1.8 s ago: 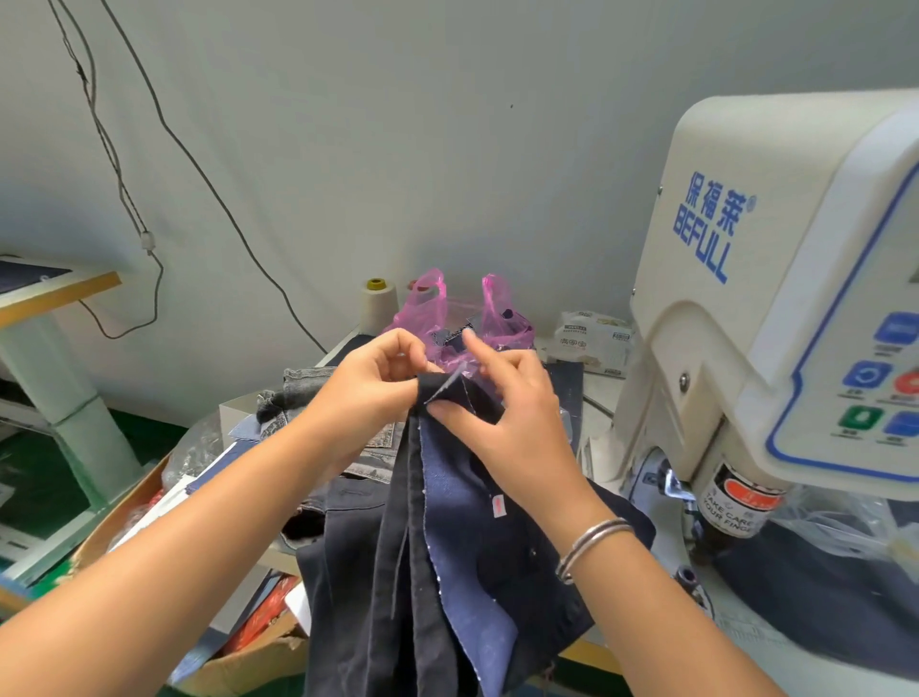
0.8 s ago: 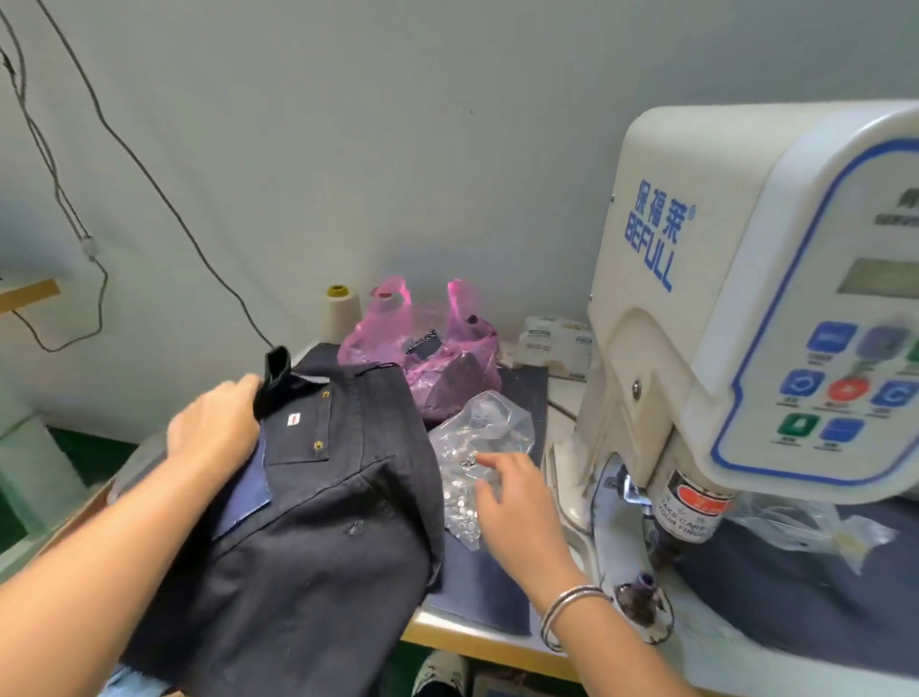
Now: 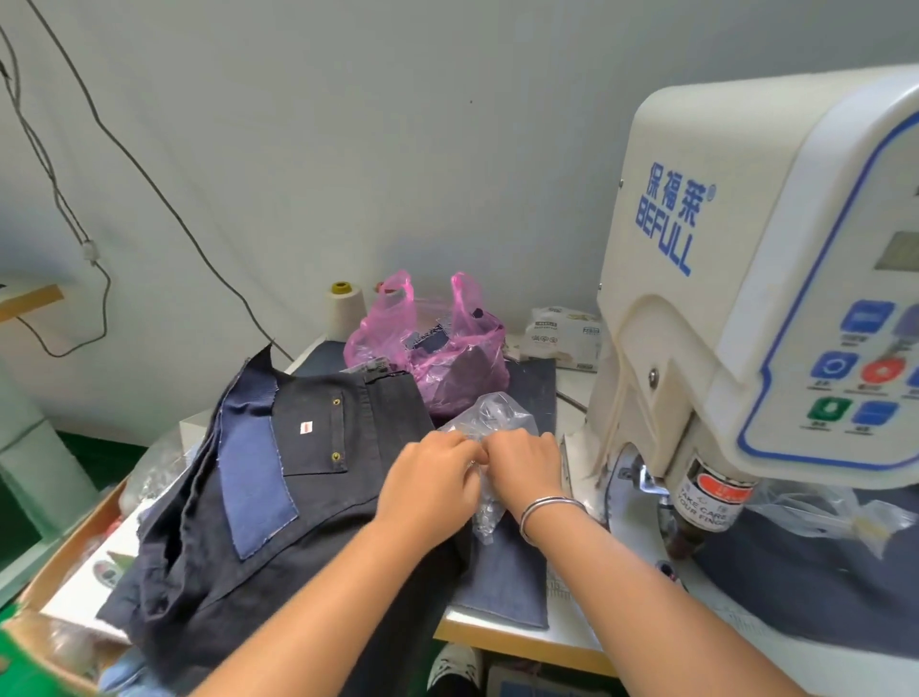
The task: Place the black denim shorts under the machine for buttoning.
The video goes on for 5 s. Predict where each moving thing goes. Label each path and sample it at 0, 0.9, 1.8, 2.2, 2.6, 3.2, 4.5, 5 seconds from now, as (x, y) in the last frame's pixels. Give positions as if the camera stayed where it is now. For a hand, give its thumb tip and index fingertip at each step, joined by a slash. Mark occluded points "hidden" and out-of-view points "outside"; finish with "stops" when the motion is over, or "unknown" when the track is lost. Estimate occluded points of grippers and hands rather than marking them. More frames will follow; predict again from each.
left hand: (470, 466)/(486, 456) (461, 476)/(468, 480) (454, 473)/(467, 481) (454, 472)/(468, 481) (454, 473)/(467, 482) (452, 473)/(466, 482) (456, 474)/(467, 482) (545, 502)/(560, 483)
right hand: (498, 446)/(486, 454) (487, 467)/(490, 465) (652, 562)/(657, 561) (657, 565)/(668, 574) (657, 570)/(666, 575) (787, 493)/(796, 491) (769, 485)/(762, 489) (779, 475)/(776, 483)

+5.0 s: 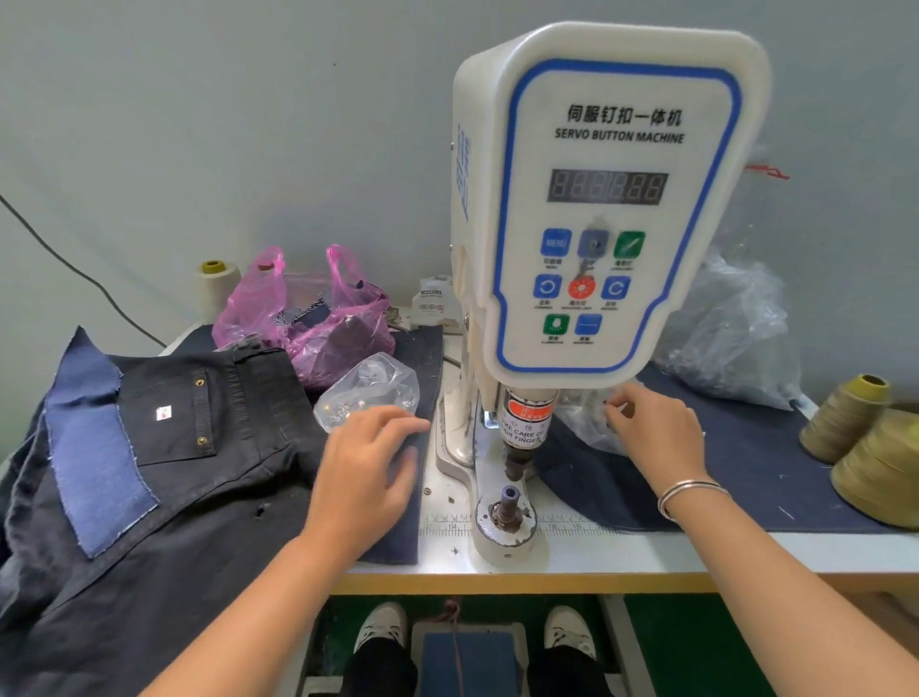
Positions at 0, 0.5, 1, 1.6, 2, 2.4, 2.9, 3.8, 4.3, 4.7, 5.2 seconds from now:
black denim shorts with blue fabric strip: (141, 517) (141, 517) (141, 517) (141, 517) (141, 517) (141, 517) (168, 522) (151, 515) (283, 544) (401, 572) (396, 579)
left hand: (411, 452)/(424, 433) (505, 482)/(516, 488) (515, 470)/(524, 473) (516, 475)/(525, 471) (510, 479)/(529, 473) (255, 398)/(272, 374) (106, 387)/(94, 414) (247, 403)/(222, 358) (356, 428)/(349, 390) (448, 493)/(446, 431) (421, 503)/(410, 499)
right hand: (614, 404)/(613, 412) (513, 489)/(513, 485) (522, 487)/(516, 479) (519, 495)/(512, 478) (512, 495)/(503, 479) (450, 549)/(431, 544) (296, 487)/(264, 498) (300, 352)/(303, 350) (442, 482)/(439, 480) (538, 524)/(530, 542) (561, 505)/(555, 513)

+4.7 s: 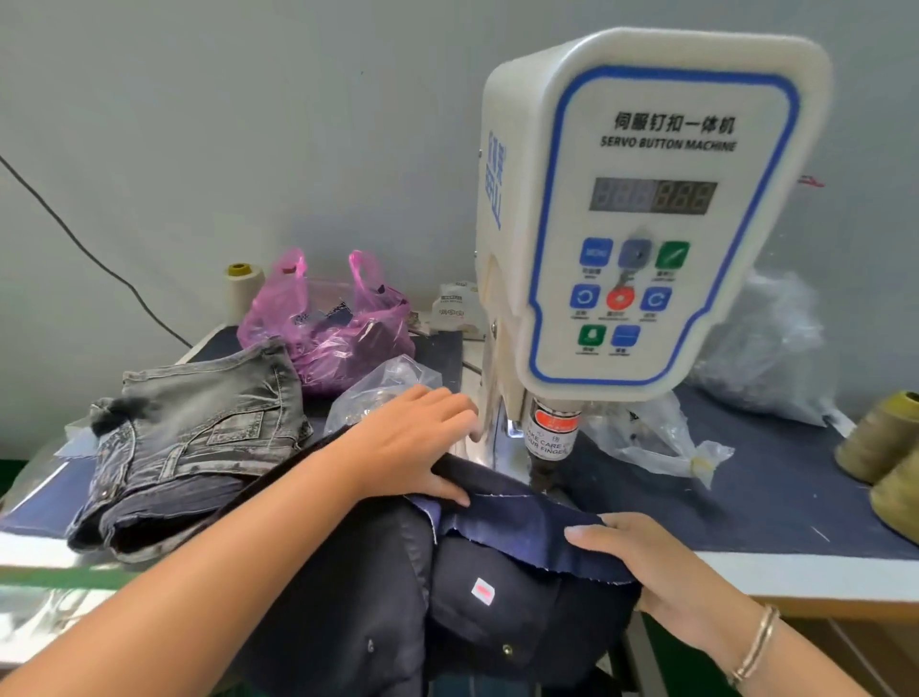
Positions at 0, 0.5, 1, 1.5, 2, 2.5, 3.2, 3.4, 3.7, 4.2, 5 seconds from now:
black denim shorts with blue fabric strip: (424, 582) (418, 589) (418, 587) (418, 590) (476, 610) (550, 635) (521, 626) (516, 628) (527, 631) (546, 628) (541, 615)
left hand: (469, 502)/(467, 438) (442, 511)/(431, 507) (437, 458)/(436, 461) (414, 446)/(406, 445) (452, 474)/(449, 470) (458, 527)/(453, 529) (461, 516)/(498, 507) (464, 520)/(501, 512) (506, 519)/(476, 535) (507, 525)/(494, 532) (508, 519)/(522, 517)
right hand: (561, 537)/(554, 556) (585, 518)/(580, 527) (599, 542)/(602, 550) (567, 543)/(605, 559) (646, 548)/(661, 538) (676, 547)/(684, 555) (629, 529)/(598, 498) (557, 526)/(547, 500) (551, 533)/(565, 527) (580, 511)/(588, 533) (554, 505)/(589, 522)

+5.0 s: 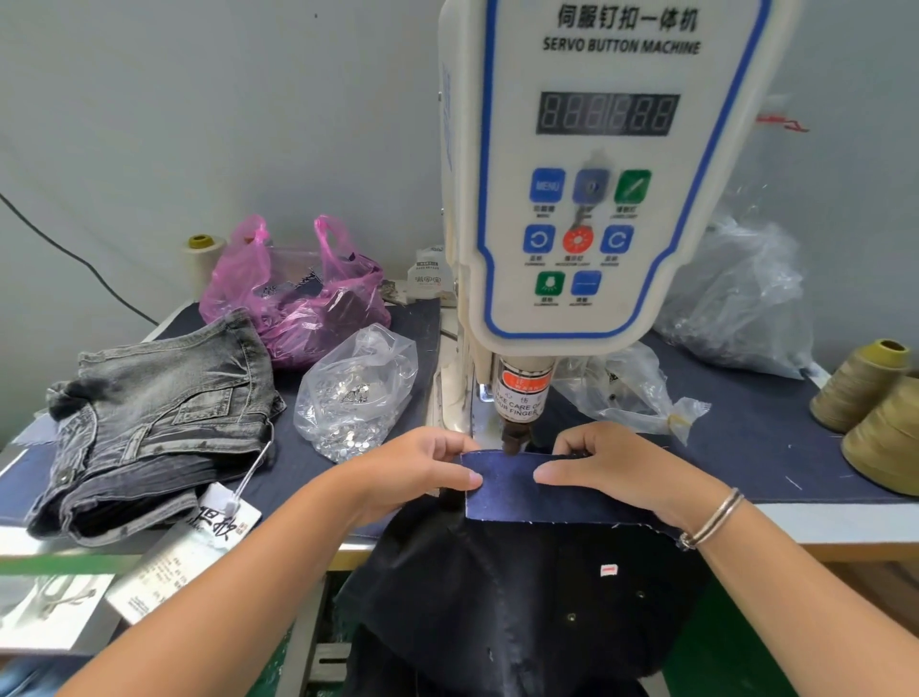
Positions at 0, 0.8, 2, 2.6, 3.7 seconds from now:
black denim shorts with blue fabric strip: (517, 575) (497, 566) (517, 577) (507, 580) (513, 584)
left hand: (483, 483)/(497, 481) (456, 453)/(468, 464) (489, 459)/(486, 468) (492, 463)/(491, 467) (494, 462)/(496, 465)
right hand: (529, 468)/(564, 483) (616, 508)/(624, 517) (545, 443)/(535, 467) (535, 453)/(528, 452) (546, 450)/(530, 449)

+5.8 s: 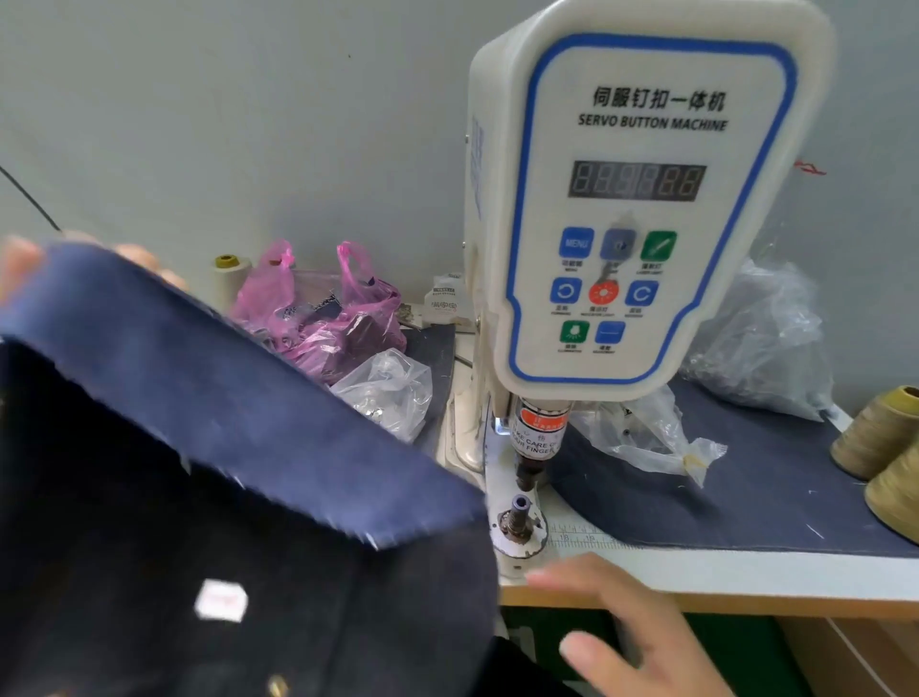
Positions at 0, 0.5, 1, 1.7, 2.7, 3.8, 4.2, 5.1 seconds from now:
black denim shorts with blue fabric strip: (215, 525) (218, 494) (221, 462) stops

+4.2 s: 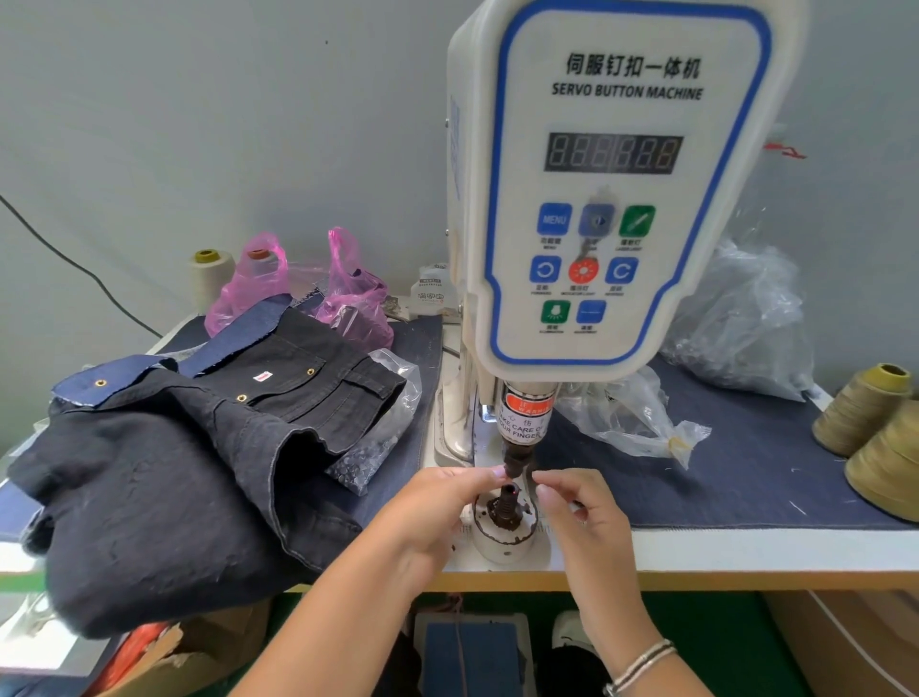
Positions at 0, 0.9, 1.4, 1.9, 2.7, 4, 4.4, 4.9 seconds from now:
black denim shorts with blue fabric strip: (201, 460) (201, 460) (201, 460) (201, 460) (177, 446) (190, 439) stops
left hand: (513, 469)/(518, 481) (509, 472)/(509, 480) (502, 472)/(514, 478) (491, 503)/(515, 481) (334, 411)/(357, 378) (361, 413)/(360, 411) unknown
right hand: (536, 489)/(529, 481) (537, 506)/(527, 499) (539, 511)/(523, 505) (536, 515)/(521, 502) (547, 467)/(530, 462) stops

